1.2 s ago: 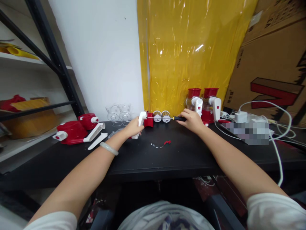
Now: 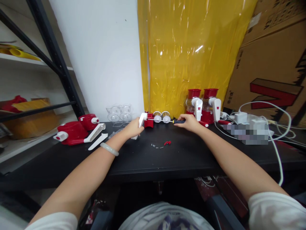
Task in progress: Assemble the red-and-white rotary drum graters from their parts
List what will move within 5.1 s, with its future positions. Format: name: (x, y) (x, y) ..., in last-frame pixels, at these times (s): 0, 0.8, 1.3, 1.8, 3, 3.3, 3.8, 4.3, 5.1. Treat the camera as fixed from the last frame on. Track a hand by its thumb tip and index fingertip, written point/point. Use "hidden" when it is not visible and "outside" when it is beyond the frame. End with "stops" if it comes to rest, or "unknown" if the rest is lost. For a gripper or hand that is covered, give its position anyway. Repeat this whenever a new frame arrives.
black-and-yellow screwdriver: (169, 121) (169, 124) (161, 125) (158, 134) (157, 134) (158, 134) (159, 118) (155, 120) (172, 115)
white crank handle with red grip: (140, 125) (140, 125) (139, 125) (143, 130) (144, 133) (144, 133) (145, 135) stops
left hand: (142, 128)/(142, 123) (142, 128)/(142, 123) (143, 128)/(143, 125) (145, 133)/(146, 129) (147, 135)/(147, 131) (147, 135)/(147, 133) (152, 135)/(151, 128) (161, 135)/(160, 135) (147, 121)/(146, 122)
right hand: (175, 125)/(179, 123) (174, 128)/(178, 128) (170, 137)/(171, 134) (169, 144)/(170, 141) (168, 145)/(169, 142) (167, 143)/(169, 141) (163, 132)/(166, 131) (161, 134)/(163, 133) (180, 114)/(181, 122)

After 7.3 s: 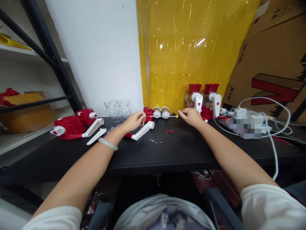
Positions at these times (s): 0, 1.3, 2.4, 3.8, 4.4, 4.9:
black-and-yellow screwdriver: (171, 116) (171, 116) (171, 116) (172, 115) (173, 107) (170, 110)
white crank handle with red grip: (142, 131) (142, 131) (142, 131) (142, 131) (141, 123) (134, 108)
left hand: (146, 116)/(144, 120) (146, 116)/(144, 121) (146, 117)/(144, 122) (145, 115)/(143, 120) (145, 122)/(144, 117) (138, 110)/(132, 100)

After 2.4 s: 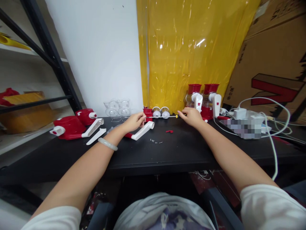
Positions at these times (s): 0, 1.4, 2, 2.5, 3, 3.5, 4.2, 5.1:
black-and-yellow screwdriver: (171, 116) (172, 115) (173, 108) (170, 110) (169, 112) stops
white crank handle with red grip: (142, 132) (142, 132) (141, 123) (134, 108) stops
left hand: (146, 117)/(144, 122) (145, 115)/(143, 120) (145, 123)/(144, 117) (138, 110)/(132, 100) (139, 111)/(134, 100) stops
right hand: (178, 112)/(183, 118) (180, 111)/(184, 117) (178, 110)/(182, 118) (176, 114)/(181, 114) (174, 116)/(180, 115) stops

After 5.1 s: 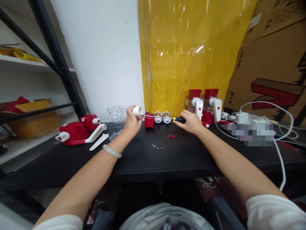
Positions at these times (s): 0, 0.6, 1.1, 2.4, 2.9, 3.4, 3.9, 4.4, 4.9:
right hand: (174, 122)/(181, 121) (176, 122)/(179, 116) (180, 115)/(183, 112) (183, 112)/(184, 109) (185, 112)/(185, 108) (185, 111)/(186, 107) (185, 109)/(185, 108) (183, 111)/(184, 108) (185, 110)/(183, 109)

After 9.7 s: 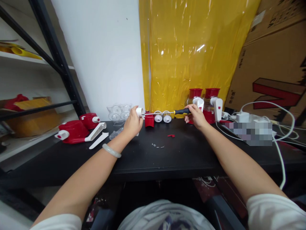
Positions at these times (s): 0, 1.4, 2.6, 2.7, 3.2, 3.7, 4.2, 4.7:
black-and-yellow screwdriver: (169, 112) (172, 111) (177, 114) stops
white crank handle with red grip: (139, 117) (140, 115) (147, 121) stops
left hand: (141, 118)/(138, 106) (143, 120)/(138, 103) (152, 125)/(151, 111) (152, 125)/(152, 111) stops
right hand: (188, 106)/(187, 109) (191, 104)/(190, 106) (197, 102)/(192, 108) (198, 102)/(192, 107) (194, 104)/(192, 108) (194, 108)/(190, 108) (192, 105)/(191, 111) (193, 109)/(189, 109)

